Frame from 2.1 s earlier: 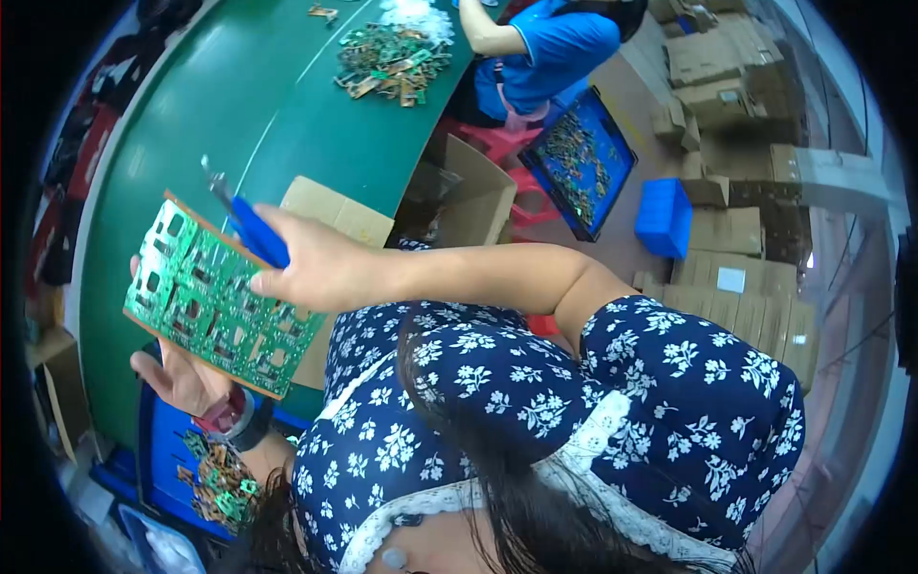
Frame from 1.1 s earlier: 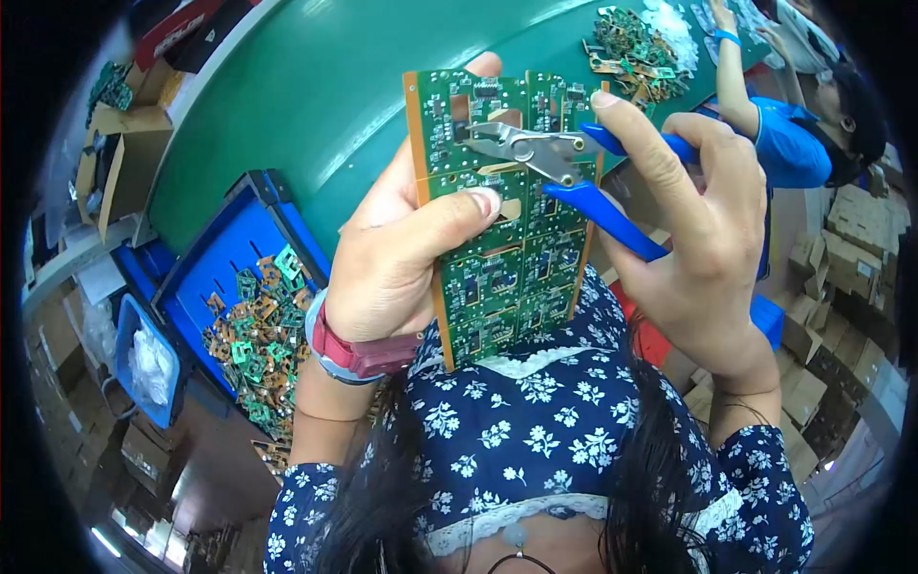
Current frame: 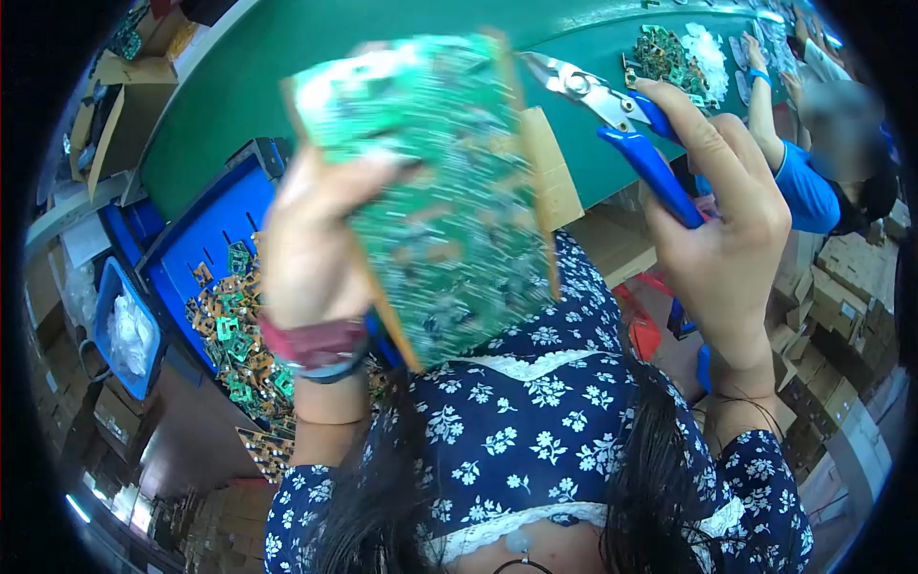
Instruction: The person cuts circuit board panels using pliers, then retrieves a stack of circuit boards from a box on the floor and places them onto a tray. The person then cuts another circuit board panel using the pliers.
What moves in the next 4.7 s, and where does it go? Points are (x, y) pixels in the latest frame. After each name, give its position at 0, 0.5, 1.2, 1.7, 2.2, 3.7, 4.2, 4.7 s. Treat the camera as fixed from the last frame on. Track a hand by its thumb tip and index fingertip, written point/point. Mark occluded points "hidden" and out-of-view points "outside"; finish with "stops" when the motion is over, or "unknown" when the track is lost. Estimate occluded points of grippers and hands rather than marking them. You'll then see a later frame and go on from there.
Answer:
green circuit board panel: (430, 198) (347, 202) (417, 221) (411, 237) (418, 215) (460, 206) (471, 219) (458, 235)
blue-handled cutting pliers: (628, 123) (553, 145) (579, 147) (554, 146) (569, 117) (546, 160) (536, 224) (525, 232)
left hand: (368, 151)/(366, 76) (257, 180)/(264, 116) (352, 176)/(365, 109) (376, 202)/(371, 115) (367, 185)/(370, 111) (434, 181)/(409, 74) (413, 254)/(424, 99) (400, 262)/(426, 111)
right hand: (659, 169)/(646, 86) (576, 151)/(570, 133) (618, 192)/(591, 96) (615, 173)/(570, 90) (614, 153)/(583, 81) (593, 199)/(568, 106) (584, 241)/(551, 162) (581, 247)/(536, 174)

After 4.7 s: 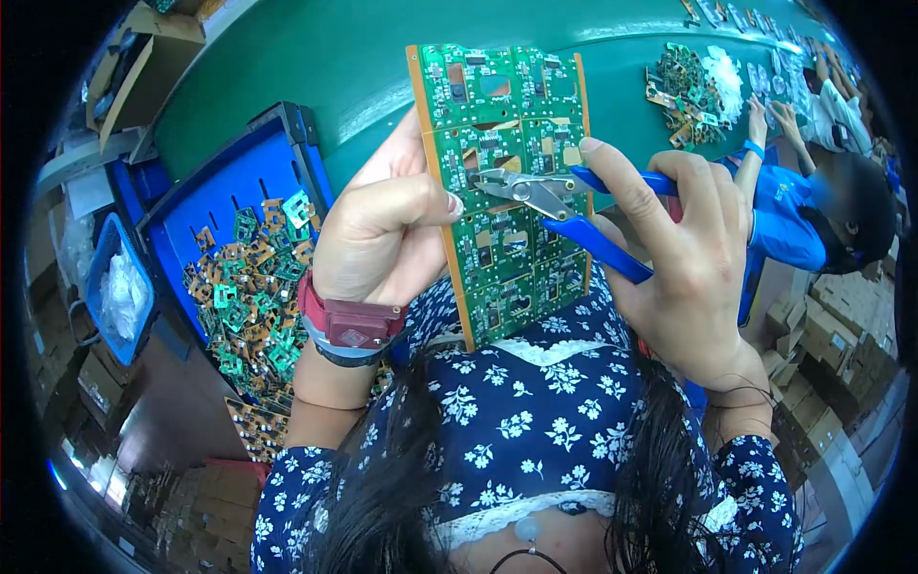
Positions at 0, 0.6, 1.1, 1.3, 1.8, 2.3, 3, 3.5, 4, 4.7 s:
green circuit board panel: (509, 197) (489, 208) (337, 191) (357, 187) (435, 172) (466, 205) (458, 209) (468, 205) (472, 209) (445, 198)
blue-handled cutting pliers: (568, 204) (580, 175) (560, 146) (538, 156) (573, 158) (611, 217) (613, 208) (608, 197) (616, 205) (641, 137)
left hand: (455, 210)/(485, 81) (432, 216)/(458, 93) (270, 219)/(261, 126) (285, 216)/(282, 118) (364, 188)/(382, 77) (413, 177)/(442, 122) (419, 186)/(434, 119) (440, 189)/(448, 128) (449, 192)/(451, 131) (380, 172)/(396, 123)
right hand: (614, 226)/(590, 148) (623, 205)/(606, 133) (581, 161)/(574, 130) (561, 165)/(554, 141) (575, 214)/(556, 134) (631, 296)/(549, 254) (640, 237)/(642, 158) (664, 231)/(646, 152) (660, 235)/(649, 154) (669, 183)/(656, 113)

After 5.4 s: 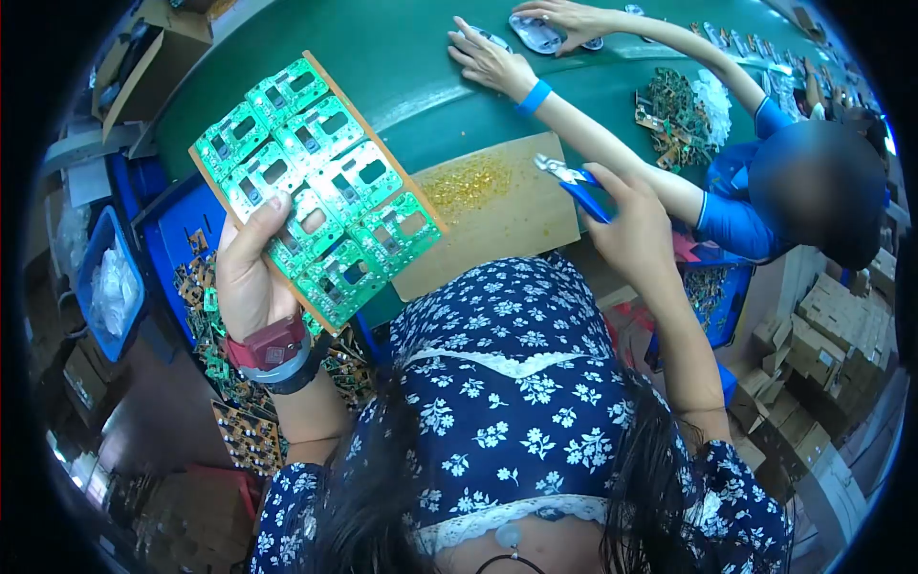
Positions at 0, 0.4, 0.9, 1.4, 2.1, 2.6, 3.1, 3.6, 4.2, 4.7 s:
green circuit board panel: (318, 194) (415, 187) (422, 198) (354, 187) (290, 181) (318, 195) (425, 210) (434, 225) (431, 211) (415, 198)
blue-handled cutting pliers: (577, 182) (539, 199) (497, 263) (484, 251) (554, 159) (556, 181) (509, 215) (529, 218) (574, 203) (560, 256)
left hand: (279, 193)/(281, 143) (340, 154)/(382, 116) (309, 133)/(391, 97) unknown
right hand: (591, 206)/(588, 168) (575, 236)/(568, 155) (558, 264)/(518, 209) (562, 259)/(512, 202) (571, 175)/(569, 153) (564, 208)/(525, 190) (539, 255)/(538, 160) (568, 256)/(569, 168) (604, 254)/(620, 162) (596, 278)/(592, 204)

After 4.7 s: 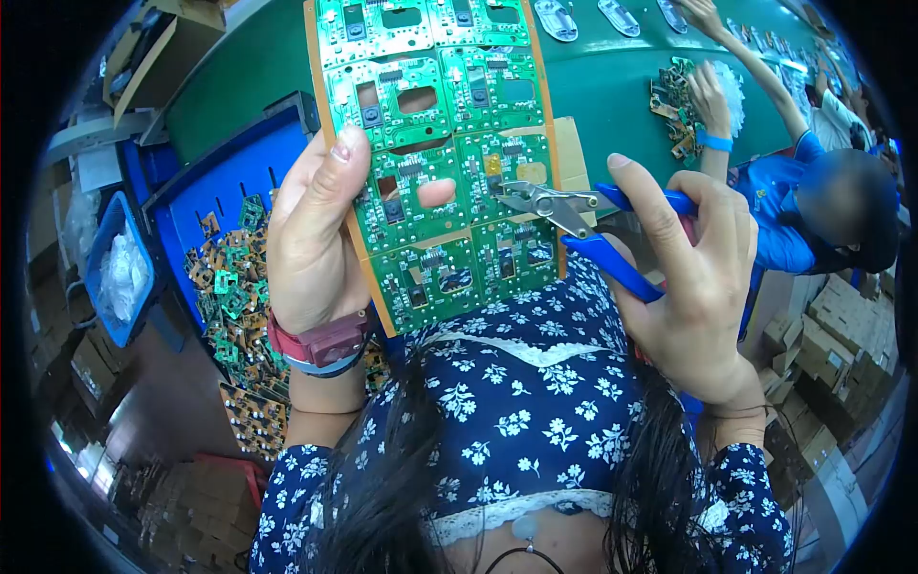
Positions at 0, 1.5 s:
green circuit board panel: (442, 151) (419, 147)
blue-handled cutting pliers: (585, 218) (600, 132)
left hand: (337, 126)/(403, 94) (338, 113)/(383, 89)
right hand: (620, 245)/(618, 163) (618, 158)/(609, 119)

